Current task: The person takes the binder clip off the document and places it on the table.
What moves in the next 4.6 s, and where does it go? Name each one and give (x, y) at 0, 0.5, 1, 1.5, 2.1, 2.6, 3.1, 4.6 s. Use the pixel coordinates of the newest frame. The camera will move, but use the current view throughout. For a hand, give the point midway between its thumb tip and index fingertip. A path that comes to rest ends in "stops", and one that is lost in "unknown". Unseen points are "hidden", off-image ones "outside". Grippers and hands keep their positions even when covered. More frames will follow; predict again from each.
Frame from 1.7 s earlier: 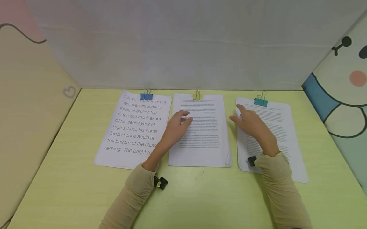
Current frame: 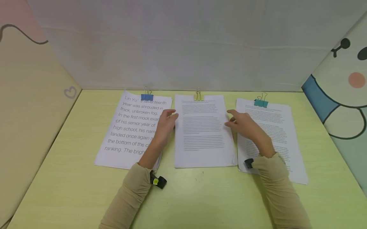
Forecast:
yellow binder clip: (198, 97) (198, 97) (196, 98) (204, 96) (225, 103) (235, 115) (236, 115) (244, 111)
small-print paper document: (203, 131) (205, 131) (205, 132) (203, 132) (207, 143) (211, 152) (211, 151) (207, 148)
left hand: (176, 112) (178, 116) (184, 120) (182, 116) (192, 121) (198, 129) (196, 127) (191, 125)
right hand: (225, 118) (223, 119) (222, 119) (229, 110) (240, 101) (238, 103) (237, 107) (246, 107)

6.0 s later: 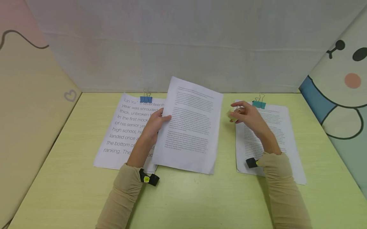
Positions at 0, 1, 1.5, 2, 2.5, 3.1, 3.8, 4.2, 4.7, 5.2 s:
yellow binder clip: (233, 116) (224, 124) (222, 127) (224, 128) stops
small-print paper document: (190, 126) (184, 129) (182, 128) (184, 127) (186, 129) stops
left hand: (171, 113) (163, 115) (160, 115) (164, 115) (166, 116) (163, 114) (161, 108) (167, 108) (178, 111) (194, 119)
right hand: (230, 109) (220, 120) (219, 122) (220, 122) (221, 122) (222, 120) (225, 117) (231, 113) (241, 108) (253, 106)

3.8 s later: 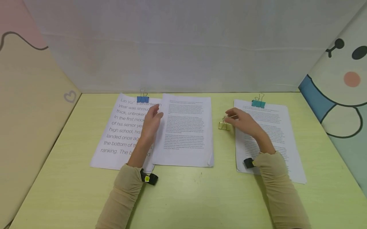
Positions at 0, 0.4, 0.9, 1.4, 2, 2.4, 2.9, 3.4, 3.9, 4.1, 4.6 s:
left hand: (159, 108) (166, 108) (177, 111) (193, 119) (213, 130) (221, 134) (223, 135) (220, 134) (221, 134) (223, 136) (226, 139)
right hand: (224, 116) (230, 112) (241, 108) (252, 105) (262, 106) (267, 107) (270, 110) (273, 111) (281, 111) (283, 112) (288, 112)

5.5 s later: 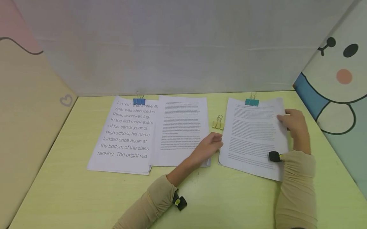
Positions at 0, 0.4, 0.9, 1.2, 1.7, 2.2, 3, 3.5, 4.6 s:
teal binder clip: (252, 102) (254, 92) (254, 84) (244, 83) (225, 89) (212, 92) (209, 98) (219, 106) (232, 114)
thick small-print paper document: (255, 137) (257, 132) (258, 128) (251, 127) (238, 131) (225, 134) (214, 142) (217, 150) (223, 162)
left hand: (222, 140) (222, 139) (219, 135) (216, 132) (209, 125) (201, 120) (193, 118) (202, 124) (212, 132)
right hand: (282, 114) (286, 105) (287, 99) (277, 96) (258, 97) (243, 100) (236, 103) (238, 98) (233, 103)

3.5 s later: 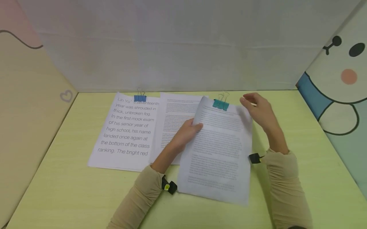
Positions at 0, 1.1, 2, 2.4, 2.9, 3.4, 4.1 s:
teal binder clip: (221, 104) (234, 113) (240, 113) (243, 114) (245, 113) (247, 113) (268, 97)
thick small-print paper document: (218, 149) (224, 161) (225, 159) (224, 159) (223, 157) (224, 156) (227, 141)
left hand: (203, 123) (214, 131) (214, 139) (214, 140) (211, 143) (210, 142) (211, 130)
right hand: (241, 97) (236, 102) (240, 102) (243, 105) (244, 103) (248, 104) (275, 87)

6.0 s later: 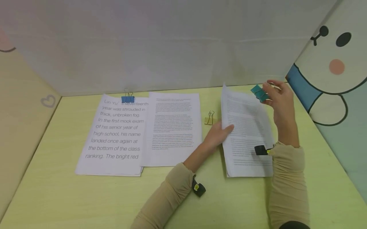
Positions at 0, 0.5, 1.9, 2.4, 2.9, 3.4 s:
teal binder clip: (260, 94) (264, 97) (272, 112) stops
left hand: (232, 123) (228, 137) (218, 123) (218, 121) (218, 120) (221, 122)
right hand: (265, 82) (267, 88) (279, 104) (279, 104) (280, 104) (282, 104)

